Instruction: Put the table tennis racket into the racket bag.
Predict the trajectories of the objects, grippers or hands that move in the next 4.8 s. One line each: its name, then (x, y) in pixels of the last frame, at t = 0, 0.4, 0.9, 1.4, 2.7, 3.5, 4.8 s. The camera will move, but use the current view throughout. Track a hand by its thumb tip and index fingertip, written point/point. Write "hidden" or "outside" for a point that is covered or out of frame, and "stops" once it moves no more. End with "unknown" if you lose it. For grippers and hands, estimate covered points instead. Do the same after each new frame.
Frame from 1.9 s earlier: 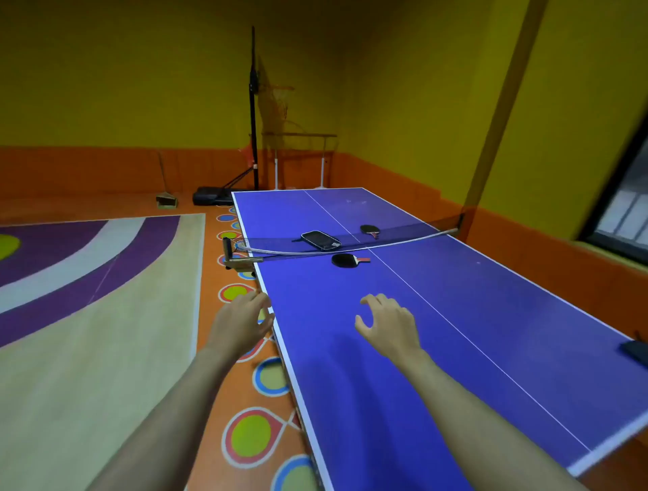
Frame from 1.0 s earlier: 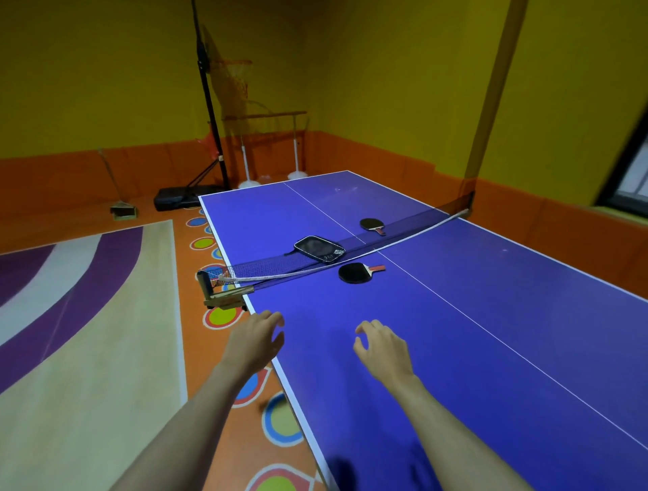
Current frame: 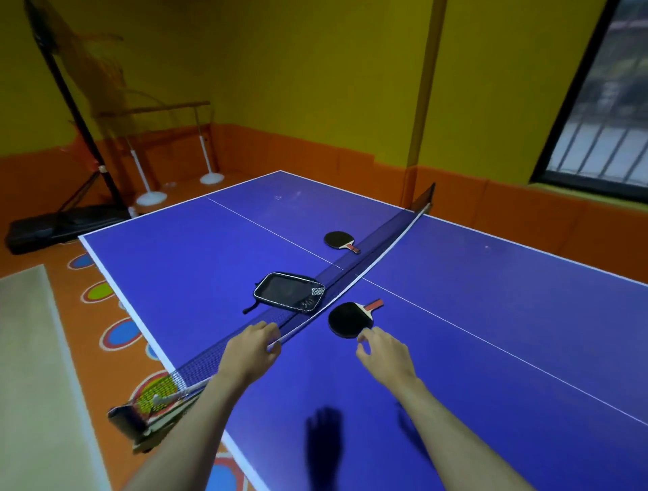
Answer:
black table tennis racket with red handle: (340, 241) (340, 241) (340, 241) (340, 241) (337, 237) (311, 244) (318, 288)
left hand: (276, 341)/(275, 340) (301, 286)/(302, 286) (308, 256)/(309, 258) (321, 249)/(322, 250) (350, 247)/(355, 246) (333, 232)/(329, 223) (308, 281)/(310, 278)
right hand: (360, 342)/(361, 338) (366, 306)/(366, 305) (356, 267)/(356, 269) (347, 249)/(347, 253) (362, 261)/(361, 260) (326, 268)/(327, 264) (361, 322)/(363, 326)

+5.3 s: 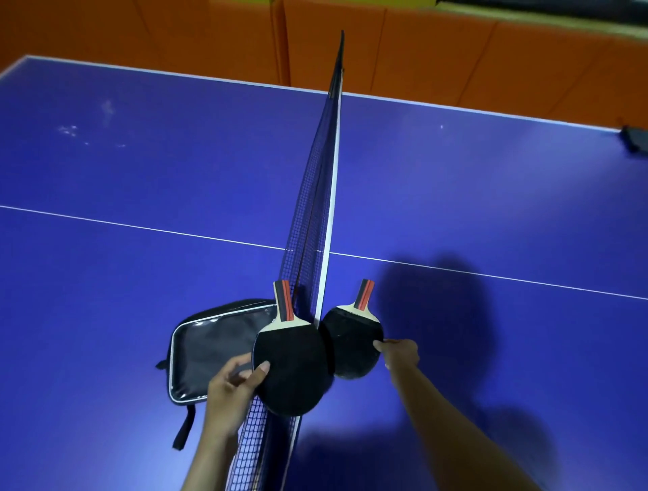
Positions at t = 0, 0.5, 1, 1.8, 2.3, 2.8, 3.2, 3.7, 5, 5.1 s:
black table tennis racket with red handle: (292, 360) (293, 392) outside outside outside outside outside outside (205, 488) outside
black table tennis racket with red handle: (352, 339) (388, 348) (408, 450) outside outside outside outside (222, 470) (240, 477) (232, 481)
black racket bag with clear front: (221, 349) (221, 349) (221, 349) (221, 349) (221, 349) (221, 349) (221, 349) (242, 341) (167, 454) (168, 458)
left hand: (267, 368)/(262, 356) (269, 394)/(263, 382) outside/(330, 490) outside outside outside outside (144, 411)/(133, 411) (108, 397)/(111, 388) (96, 406)/(97, 399)
right hand: (375, 345)/(382, 348) (419, 363)/(421, 363) outside outside outside outside outside outside outside outside

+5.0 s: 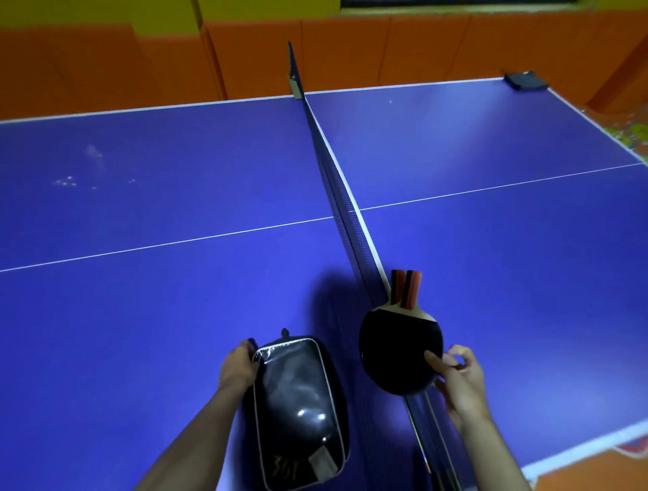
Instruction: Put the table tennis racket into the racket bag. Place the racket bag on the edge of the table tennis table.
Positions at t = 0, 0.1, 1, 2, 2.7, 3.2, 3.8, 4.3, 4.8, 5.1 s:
black table tennis racket with red handle: (398, 344) (395, 348) (389, 378) (403, 368) (321, 382) (312, 373) (313, 376) (314, 377) (346, 371) (415, 391)
black table tennis racket with red handle: (403, 346) (400, 350) (394, 382) (409, 369) (328, 383) (319, 373) (320, 376) (320, 377) (353, 372) (422, 394)
black racket bag with clear front: (299, 410) (300, 414) (297, 375) (311, 371) (310, 389) (319, 384) (317, 385) (320, 385) (348, 373) (411, 385)
left hand: (255, 364)/(253, 356) (245, 377)/(245, 370) (243, 404)/(229, 393) (242, 365)/(250, 370) (250, 355)/(253, 356) (258, 342)/(259, 321) (298, 387)/(299, 390) (288, 382)/(284, 390) (312, 372)/(312, 379) (375, 389)/(374, 384)
right hand: (426, 359)/(449, 357) (422, 362)/(447, 359) (419, 394)/(444, 392) (435, 384)/(457, 384) (347, 381)/(355, 369) (365, 348)/(359, 344) (351, 370)/(341, 362) (351, 372)/(343, 367) (386, 385)/(387, 375) (468, 424)/(461, 411)

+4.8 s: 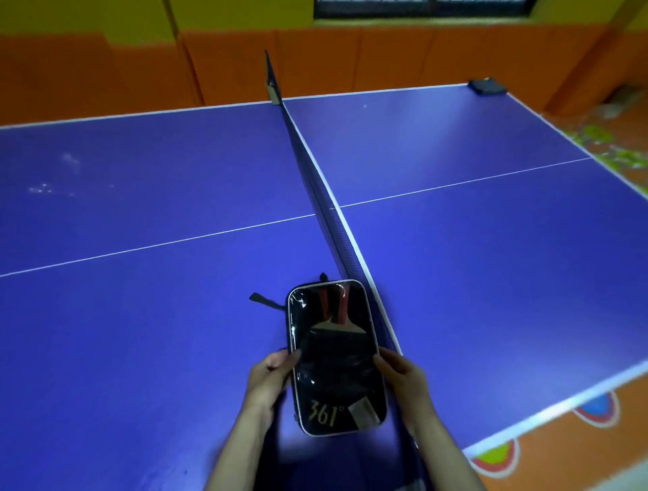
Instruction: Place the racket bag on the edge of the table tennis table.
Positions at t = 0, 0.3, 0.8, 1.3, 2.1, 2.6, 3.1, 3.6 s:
black table tennis racket with red handle: (333, 352) (397, 363) (639, 480) outside outside outside outside outside
black table tennis racket with red handle: (339, 353) (403, 366) (646, 486) outside outside outside outside outside
black racket bag with clear front: (335, 357) (402, 371) outside outside outside outside outside outside
left hand: (301, 355)/(301, 363) (360, 364)/(359, 359) (608, 459)/(573, 429) outside outside outside outside outside
right hand: (371, 361)/(371, 352) (445, 387)/(438, 377) outside outside outside outside outside outside

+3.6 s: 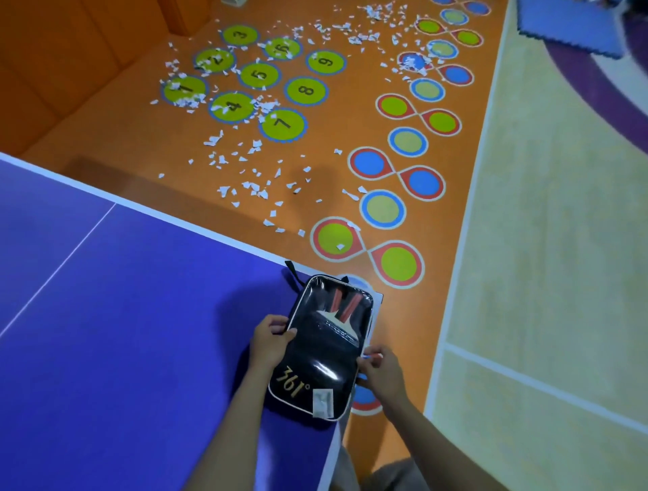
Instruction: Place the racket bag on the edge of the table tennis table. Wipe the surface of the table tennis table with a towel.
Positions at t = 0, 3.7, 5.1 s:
left hand: (294, 333)/(289, 325) outside outside
right hand: (363, 365)/(366, 362) outside outside

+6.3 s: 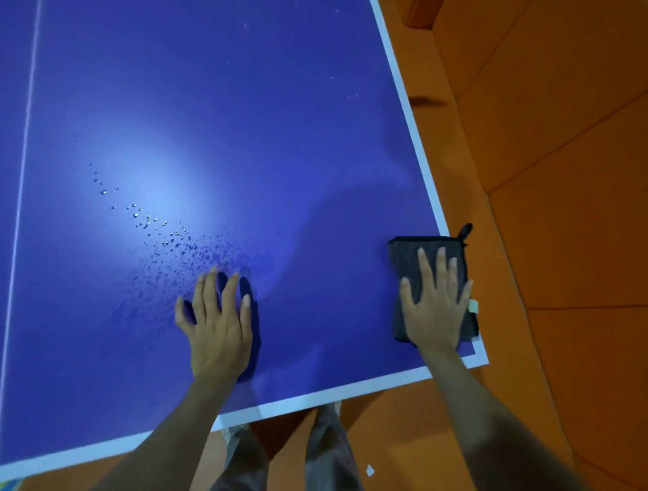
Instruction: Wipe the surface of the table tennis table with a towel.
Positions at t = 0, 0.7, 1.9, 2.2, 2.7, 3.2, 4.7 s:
dark gray folded towel: (432, 290) (287, 275) (269, 235) (371, 201) (330, 193) (340, 172) (396, 115)
left hand: (240, 299)/(229, 279) (218, 301)/(213, 278) (222, 304)/(218, 280) (223, 304)/(218, 281) (226, 304)/(222, 277) (222, 217)/(209, 198) (208, 138)/(198, 120)
right hand: (408, 282)/(427, 254) (258, 277)/(267, 243) (246, 240)/(244, 206) (352, 200)/(358, 171) (308, 189)/(319, 161) (321, 169)/(328, 143) (380, 108)/(396, 89)

